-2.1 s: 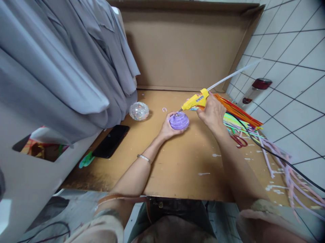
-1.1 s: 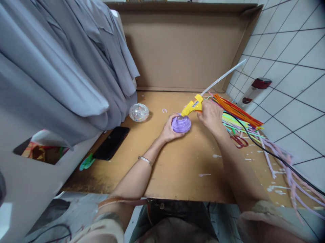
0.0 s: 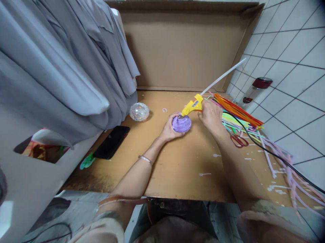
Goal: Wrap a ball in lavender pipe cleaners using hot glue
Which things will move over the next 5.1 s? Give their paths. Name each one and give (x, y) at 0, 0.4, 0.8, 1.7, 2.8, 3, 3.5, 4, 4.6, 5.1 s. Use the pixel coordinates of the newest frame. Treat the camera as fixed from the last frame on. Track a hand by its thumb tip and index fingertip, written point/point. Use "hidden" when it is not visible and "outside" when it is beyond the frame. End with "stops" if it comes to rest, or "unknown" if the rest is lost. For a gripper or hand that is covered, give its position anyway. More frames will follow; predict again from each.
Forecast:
yellow hot glue gun: (194, 105) (194, 105) (194, 105) (201, 120) (208, 124) stops
left hand: (185, 134)/(179, 115) (185, 134)/(179, 115) (185, 134)/(179, 115) (185, 133)/(179, 115) (186, 134)/(181, 116) (185, 134)/(181, 116) (186, 134)/(180, 116) (183, 127)/(180, 116) (177, 119)/(177, 117) (175, 118)/(177, 118)
right hand: (201, 111)/(200, 107) (200, 110)/(200, 107) (201, 111)/(200, 107) (200, 122)/(205, 121) (185, 116)/(187, 117) (184, 116)/(186, 117) (184, 118)/(186, 119) (182, 119)/(186, 120) (178, 120)/(184, 121) (179, 121)/(184, 121)

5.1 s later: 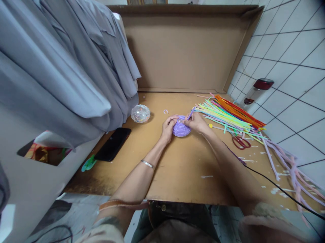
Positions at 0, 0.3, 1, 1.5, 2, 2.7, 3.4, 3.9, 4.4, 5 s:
left hand: (176, 120)/(178, 119) (177, 120)/(178, 119) (178, 122)/(178, 119) (179, 122)/(178, 119) (179, 122)/(179, 120) (176, 119)/(178, 120) (178, 123)/(178, 120) (179, 123)/(178, 120) (183, 125)/(178, 120) (178, 120)/(177, 120)

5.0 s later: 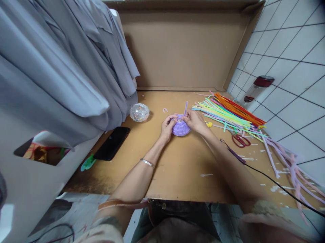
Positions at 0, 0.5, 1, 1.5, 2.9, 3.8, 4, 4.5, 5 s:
left hand: (177, 119)/(177, 119) (179, 123)/(177, 118) (178, 123)/(177, 118) (177, 121)/(177, 119) (187, 129)/(179, 122) stops

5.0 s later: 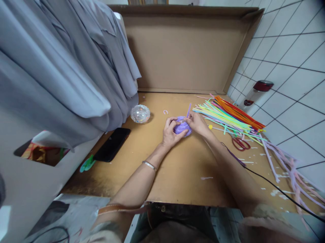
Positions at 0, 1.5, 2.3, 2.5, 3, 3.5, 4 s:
ball wrapped in lavender pipe cleaners: (183, 126) (180, 124) (173, 121) (174, 121) (174, 121) (182, 126) (181, 127)
yellow hot glue gun: (210, 127) (210, 127) (202, 125) (202, 125) (204, 104) (202, 105) (197, 105)
left hand: (187, 131)/(180, 124) (186, 131)/(179, 119) (178, 124)/(167, 116) (178, 124)/(167, 116) (178, 124)/(168, 115) (183, 134)/(178, 118) (181, 136)/(178, 118)
right hand: (185, 119)/(186, 121) (180, 124)/(181, 125) (195, 124)/(202, 126) (199, 128)/(206, 127) (205, 111)/(213, 106) (206, 110)/(208, 103) (202, 112)/(203, 104)

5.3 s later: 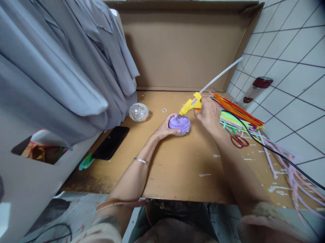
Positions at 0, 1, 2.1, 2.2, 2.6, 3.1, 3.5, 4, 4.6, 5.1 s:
yellow hot glue gun: (192, 104) (193, 104) (192, 104) (192, 104) (192, 104) (193, 104) (192, 105) (193, 104) (198, 102) (200, 121)
right hand: (197, 110)/(198, 103) (197, 110)/(198, 103) (196, 110)/(197, 105) (197, 110)/(197, 105) (197, 111)/(197, 105) (197, 110)/(197, 106) (197, 111)/(197, 107) (198, 111)/(198, 106) (198, 109)/(203, 106) (200, 123)/(204, 122)

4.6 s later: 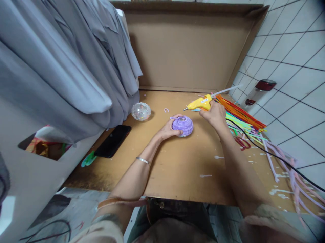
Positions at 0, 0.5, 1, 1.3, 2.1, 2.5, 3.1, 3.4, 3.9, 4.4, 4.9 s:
yellow hot glue gun: (201, 103) (202, 122) (207, 134) stops
left hand: (182, 134)/(183, 117) (185, 134)/(182, 117) (185, 134)/(184, 118) (185, 135)/(184, 117) (185, 135)/(184, 118) (185, 136)/(184, 118) (181, 117)/(182, 119) (182, 120)/(182, 119) stops
right hand: (200, 110)/(205, 107) (201, 124)/(205, 123) (179, 121)/(174, 118) (185, 115)/(184, 117) (186, 122)/(189, 123) unknown

